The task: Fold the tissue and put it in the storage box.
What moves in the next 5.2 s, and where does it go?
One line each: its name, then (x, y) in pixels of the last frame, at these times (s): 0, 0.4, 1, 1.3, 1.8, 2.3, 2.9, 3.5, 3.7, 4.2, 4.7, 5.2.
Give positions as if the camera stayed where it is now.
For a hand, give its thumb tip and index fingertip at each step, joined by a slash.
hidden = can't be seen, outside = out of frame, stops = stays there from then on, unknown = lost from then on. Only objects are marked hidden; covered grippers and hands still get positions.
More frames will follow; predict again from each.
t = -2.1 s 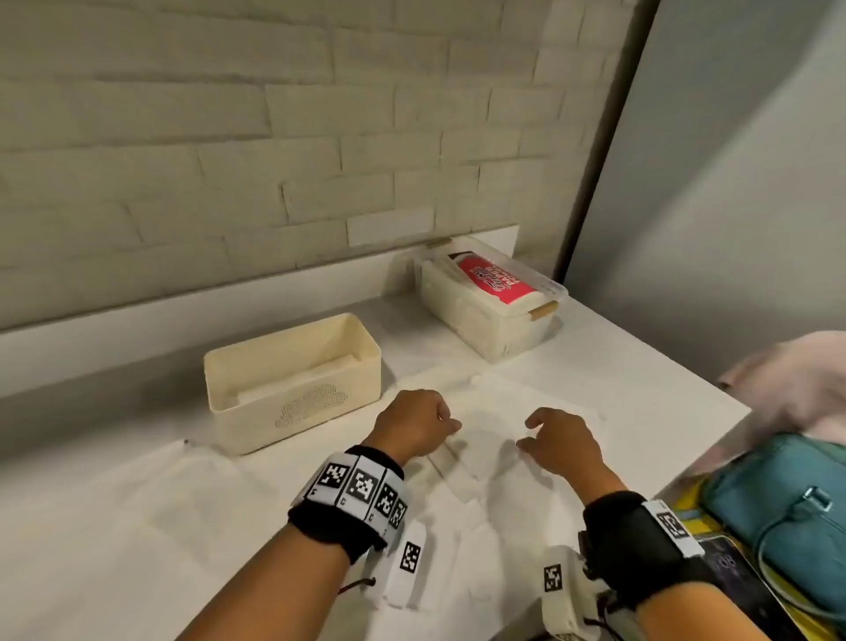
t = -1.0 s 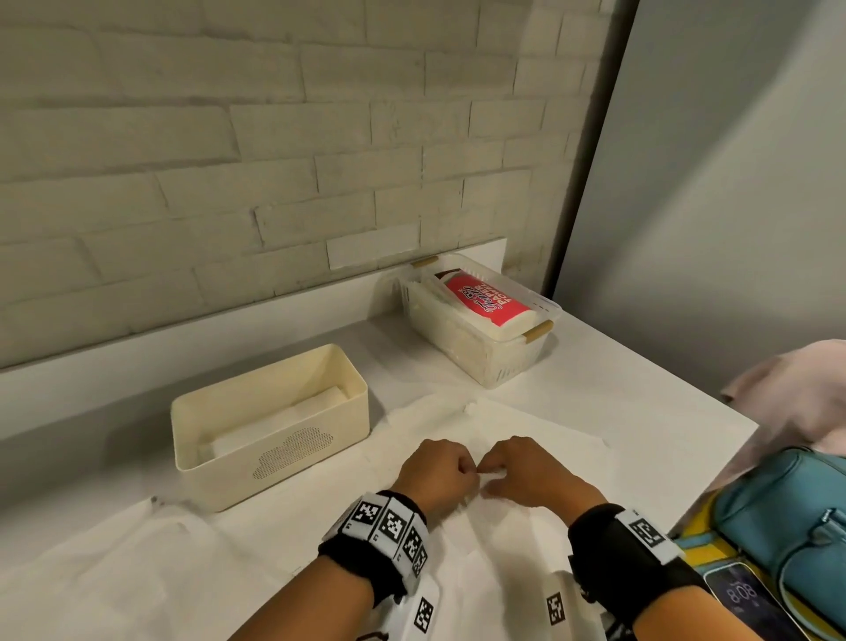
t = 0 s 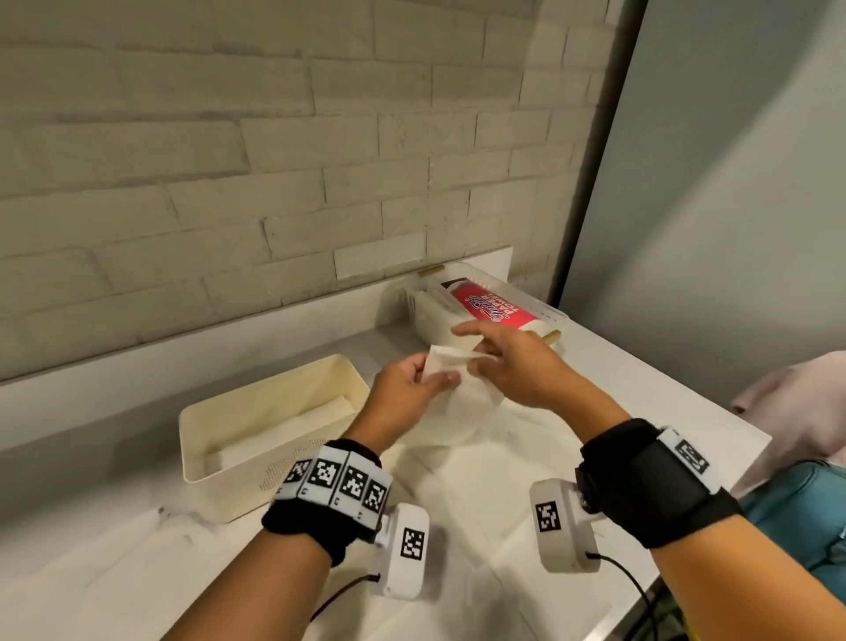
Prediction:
white folded tissue: (456, 397) (419, 394) (425, 415) (425, 412) (429, 415) (424, 410) (383, 356) (431, 406) (432, 410) stops
white folded tissue: hidden (506, 545) (506, 545) (506, 545) (494, 545) (505, 493) (489, 407) (443, 414) (439, 416) hidden hidden hidden
left hand: (458, 372)/(454, 366) (407, 338)/(408, 335) (418, 361)/(416, 357) (422, 363)/(421, 360) (426, 363)/(424, 358) (420, 360)/(418, 356) (387, 311)/(387, 306) (433, 360)/(450, 356) (429, 359)/(451, 352) (427, 332)/(449, 347) (419, 332)/(443, 343) (409, 334)/(438, 337)
right hand: (470, 360)/(450, 327) (519, 503)/(492, 463) (502, 522)/(489, 501) (487, 541)/(481, 505) (499, 516)/(482, 500) (498, 466)/(494, 460) (488, 359)/(480, 360) (441, 339)/(431, 326) (436, 346)/(415, 307) (431, 346)/(410, 271) (417, 343)/(410, 267) (407, 358)/(413, 342)

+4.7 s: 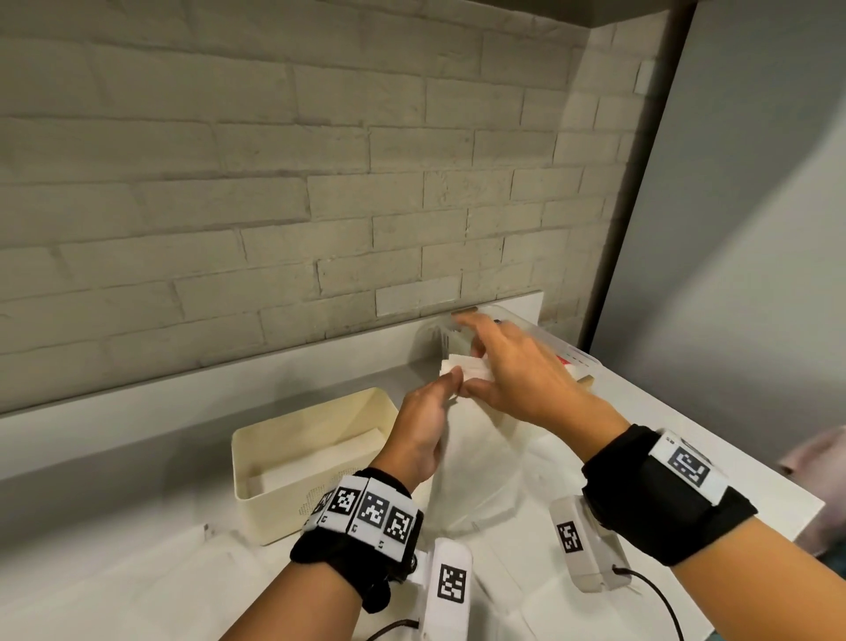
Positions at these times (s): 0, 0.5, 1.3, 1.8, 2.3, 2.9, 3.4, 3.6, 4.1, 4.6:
white folded tissue: (473, 449) (473, 451) (466, 444) (451, 439) (432, 439) (441, 446) (443, 446) (440, 439) (436, 418) (446, 446)
white folded tissue: hidden hidden hidden hidden (526, 565) (526, 565) (531, 524) (523, 508) (504, 477) (462, 452)
left hand: (460, 370)/(482, 382) (450, 372)/(478, 377) (449, 370)/(481, 382) (451, 388)/(452, 374) (428, 395)/(428, 389) (435, 394)/(435, 383) (435, 394)/(435, 382) (429, 390)/(429, 378) (426, 370)/(429, 364) (437, 372)/(458, 371)
right hand: (459, 381)/(455, 310) (448, 395)/(454, 379) (459, 377)/(471, 377) (464, 399)/(457, 356) (499, 580)/(502, 536) (544, 563)/(506, 535) (558, 543)/(514, 510) (555, 521)/(518, 496) (485, 425)/(474, 415) (446, 386)/(450, 381)

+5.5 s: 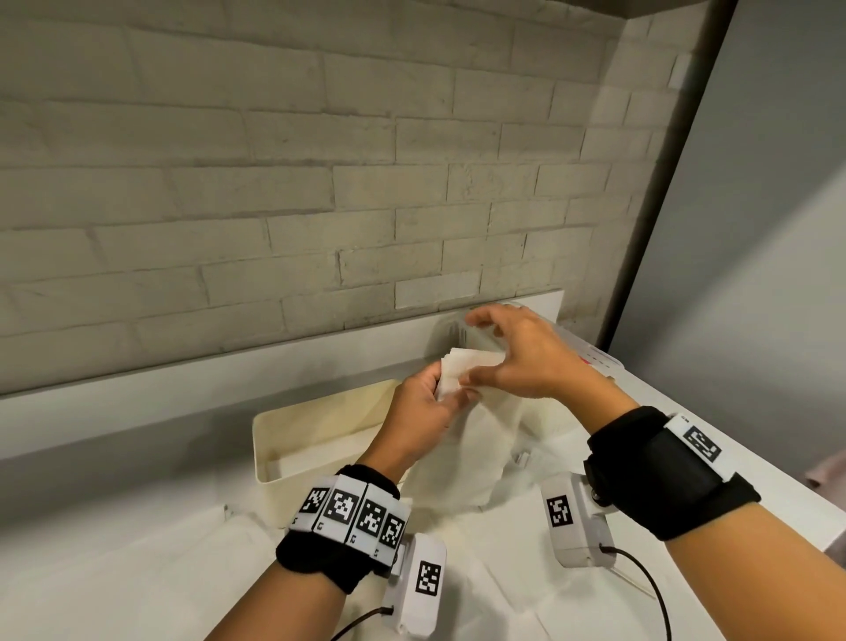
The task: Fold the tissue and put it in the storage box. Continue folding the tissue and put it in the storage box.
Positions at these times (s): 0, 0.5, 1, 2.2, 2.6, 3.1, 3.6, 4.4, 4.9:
white folded tissue: (467, 436) (412, 388) (336, 418) (347, 437) (336, 453) stops
white folded tissue: hidden hidden hidden hidden hidden (536, 615) (536, 615) (543, 599) (545, 591)
left hand: (477, 389)/(477, 364) (383, 432)/(389, 411) (274, 410)/(255, 393) (313, 438)/(303, 434) (416, 411)/(408, 405) (494, 509)/(487, 491) (497, 584)/(508, 560) (507, 554)/(511, 553) (512, 549)/(517, 540)
right hand: (460, 372)/(461, 326) (434, 309)/(445, 304) (399, 378)/(397, 371) (381, 416)/(376, 404) (454, 442)/(445, 413) (554, 585)/(521, 545) (534, 590)/(516, 544) (540, 540)/(535, 539) (533, 519)/(535, 527)

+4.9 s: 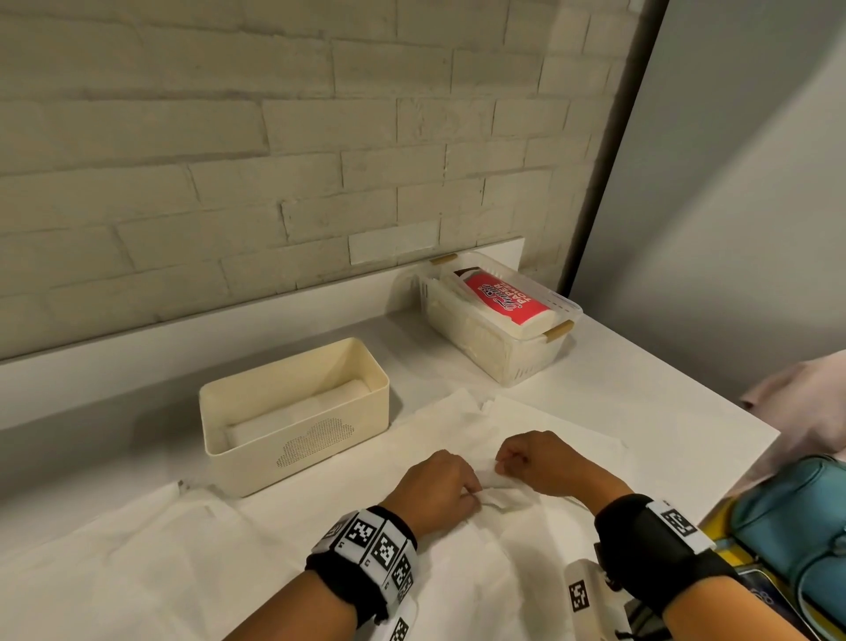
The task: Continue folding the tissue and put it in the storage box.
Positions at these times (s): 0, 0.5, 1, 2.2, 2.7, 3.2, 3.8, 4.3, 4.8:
white folded tissue: (509, 526) (505, 472) (490, 427) (459, 361) (432, 380) (440, 418) (414, 397) stops
white folded tissue: hidden hidden hidden hidden hidden hidden (507, 509) (507, 509) (487, 475)
left hand: (477, 492)/(483, 482) (482, 430)/(480, 424) (478, 400)/(475, 405) (455, 360)/(439, 357) (458, 347)/(439, 340) (472, 392)/(447, 352) (416, 344)/(407, 336) (423, 352)/(416, 344) (421, 350)/(414, 343)
right hand: (497, 461)/(499, 469) (502, 412)/(499, 413) (486, 427)/(479, 373) (472, 324)/(458, 287) (445, 331)/(424, 298) (450, 348)/(439, 318) (479, 450)/(471, 402) (488, 541)/(463, 498) (492, 482)/(493, 490)

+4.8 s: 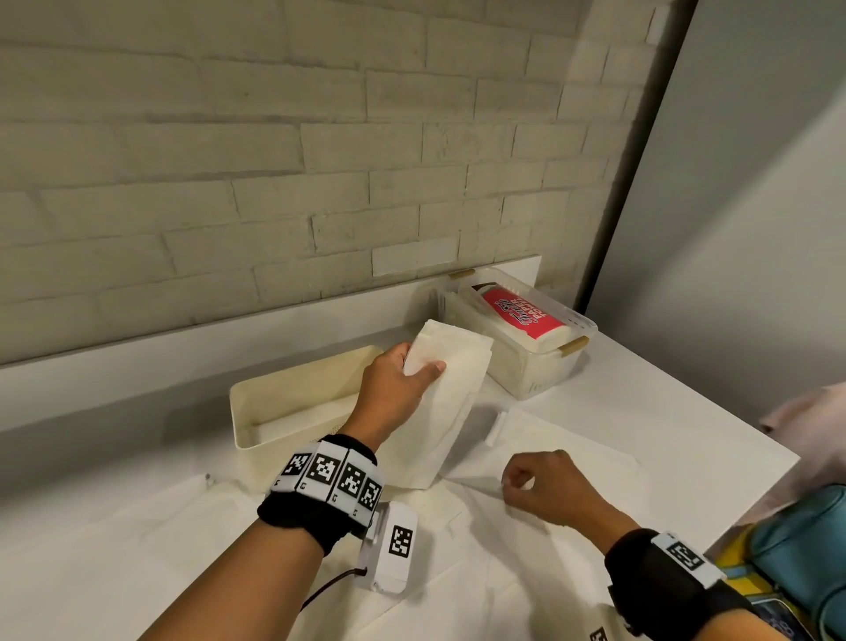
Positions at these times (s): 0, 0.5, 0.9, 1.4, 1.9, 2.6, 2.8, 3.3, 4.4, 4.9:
white folded tissue: (436, 404) (399, 369) (417, 367) (433, 395) (428, 390) (339, 361) (303, 361) (307, 394) (334, 400) (334, 400)
white folded tissue: (502, 476) (500, 403) (465, 424) (448, 402) hidden hidden hidden hidden hidden hidden
left hand: (440, 358)/(433, 351) (409, 332)/(404, 332) (443, 335)/(444, 330) (432, 331)/(457, 337) (453, 352)/(454, 338) (322, 368)/(315, 357) (266, 361)/(255, 344) (265, 402)/(267, 391) (376, 375)/(369, 368) (467, 466)/(461, 457)
right hand: (505, 490)/(506, 497) (483, 367)/(461, 362) (455, 354)/(460, 355) (438, 330)/(440, 324) (433, 333)/(433, 320) (387, 298)/(387, 271) (371, 313)/(378, 298) (364, 370)/(368, 369) (391, 360)/(389, 340) (530, 489)/(523, 468)

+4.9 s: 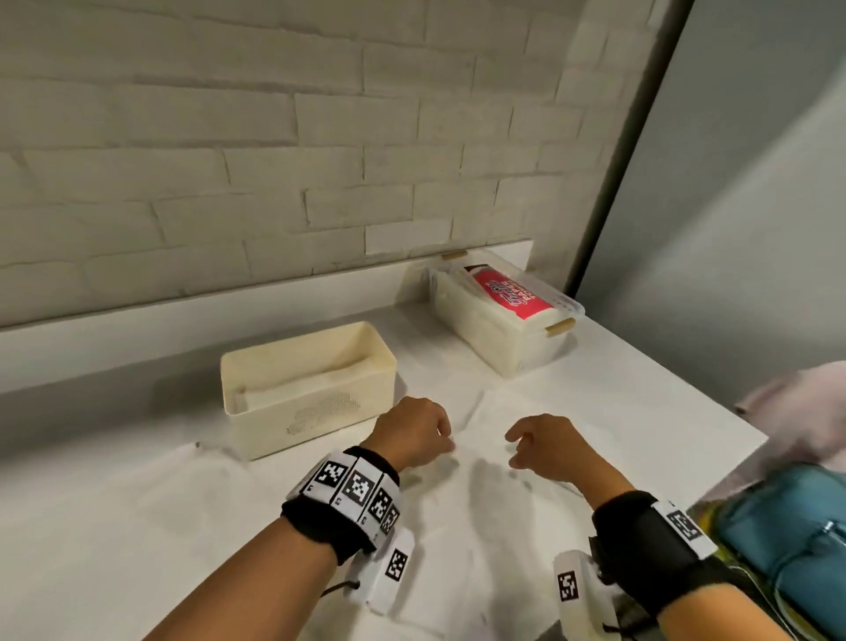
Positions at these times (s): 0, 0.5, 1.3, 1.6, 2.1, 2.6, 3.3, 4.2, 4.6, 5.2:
white folded tissue: (496, 509) (496, 509) (505, 474) (506, 479) (509, 482) (513, 474) (502, 390) (431, 367) (429, 362) (427, 341)
white folded tissue: hidden hidden hidden hidden hidden hidden (570, 426) (570, 426) (506, 413) (469, 342)
left hand: (453, 438)/(448, 430) (469, 448)/(456, 422) (466, 438)/(472, 417) (455, 442)/(469, 419) (476, 428)/(470, 407) (490, 409)/(470, 384) (502, 347)/(500, 349) (426, 324)/(422, 326) (425, 320)/(421, 322) (449, 314)/(451, 316)
right hand: (513, 461)/(507, 442) (511, 476)/(515, 451) (510, 427)/(511, 413) (505, 435)/(508, 400) (483, 434)/(480, 425) (487, 420)/(484, 404) (513, 335)/(517, 295) (508, 402)/(519, 386) (508, 390)/(508, 386) (497, 295)/(496, 288)

